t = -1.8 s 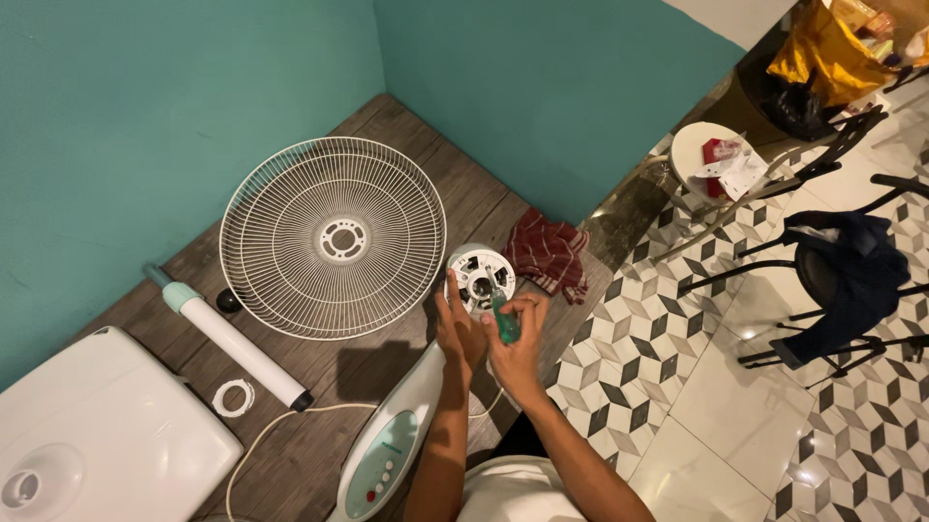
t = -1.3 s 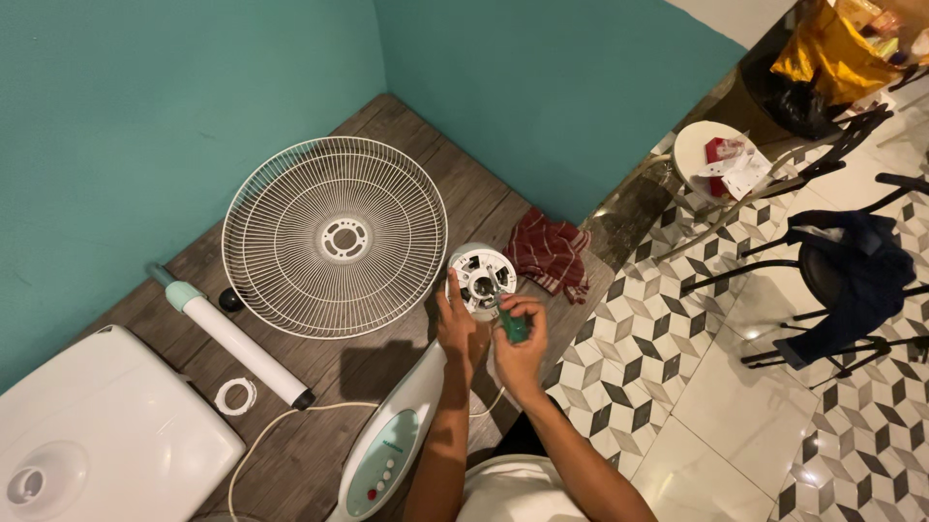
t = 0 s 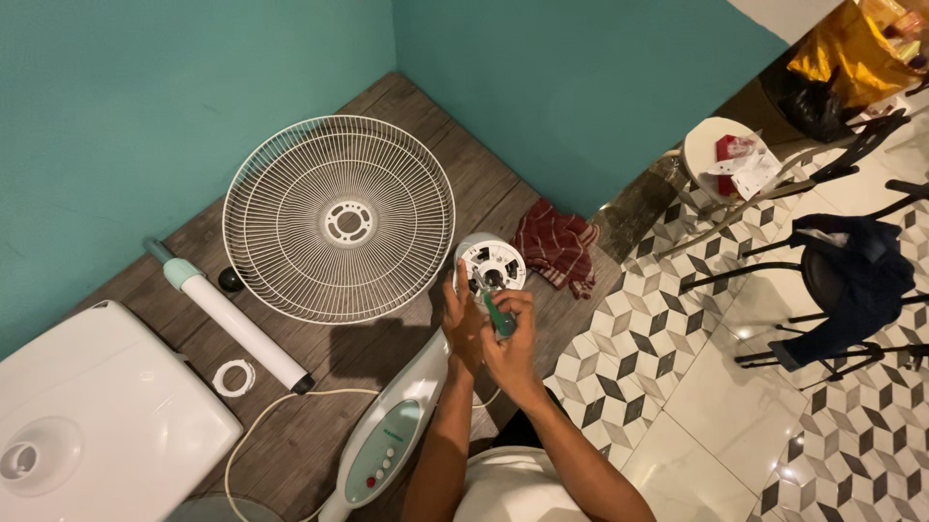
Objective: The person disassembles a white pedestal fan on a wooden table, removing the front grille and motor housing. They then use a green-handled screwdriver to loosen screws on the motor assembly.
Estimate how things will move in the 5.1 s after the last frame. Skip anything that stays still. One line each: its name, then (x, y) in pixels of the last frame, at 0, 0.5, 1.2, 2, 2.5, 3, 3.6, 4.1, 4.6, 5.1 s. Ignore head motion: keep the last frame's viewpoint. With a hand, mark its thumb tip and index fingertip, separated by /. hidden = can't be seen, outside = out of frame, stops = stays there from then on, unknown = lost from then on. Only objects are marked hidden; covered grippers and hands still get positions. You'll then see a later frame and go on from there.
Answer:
green-handled screwdriver: (498, 313) (500, 315) (495, 326) (479, 322) (483, 327) (477, 318) (477, 326) (474, 316) (468, 328) (465, 329)
right hand: (489, 319)/(502, 307) (484, 312)/(498, 314) (481, 328)/(489, 313) (465, 332)/(476, 314) (471, 330)/(474, 313) (460, 327)/(478, 307) (460, 333)/(473, 321) (458, 324)/(474, 310) (447, 333)/(464, 316) (453, 341)/(454, 316)

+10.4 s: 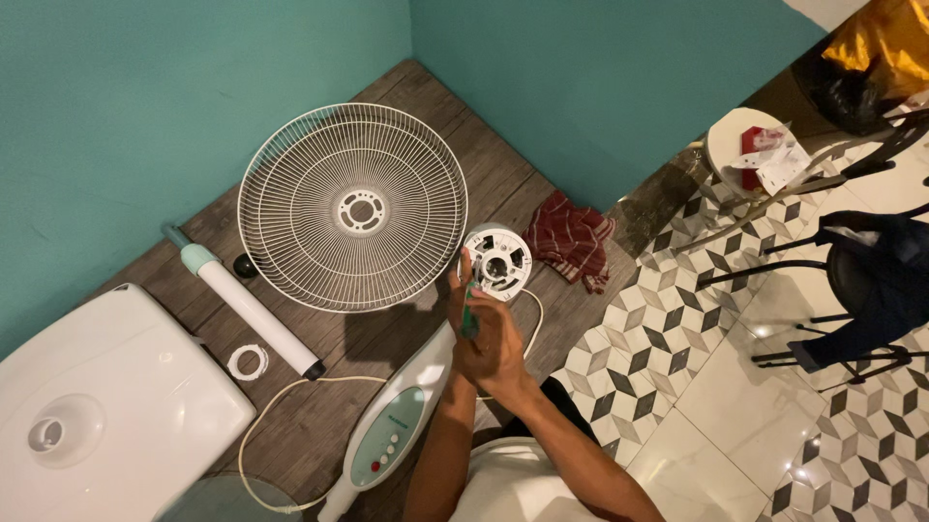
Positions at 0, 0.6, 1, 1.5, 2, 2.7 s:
green-handled screwdriver: (469, 312) (474, 311) (477, 324) (473, 307) (485, 310) (488, 315)
right hand: (459, 333)/(469, 305) (461, 334)/(473, 307) (467, 333)/(489, 304) (456, 323)/(481, 301) (466, 317)/(485, 309) (465, 322)/(486, 309)

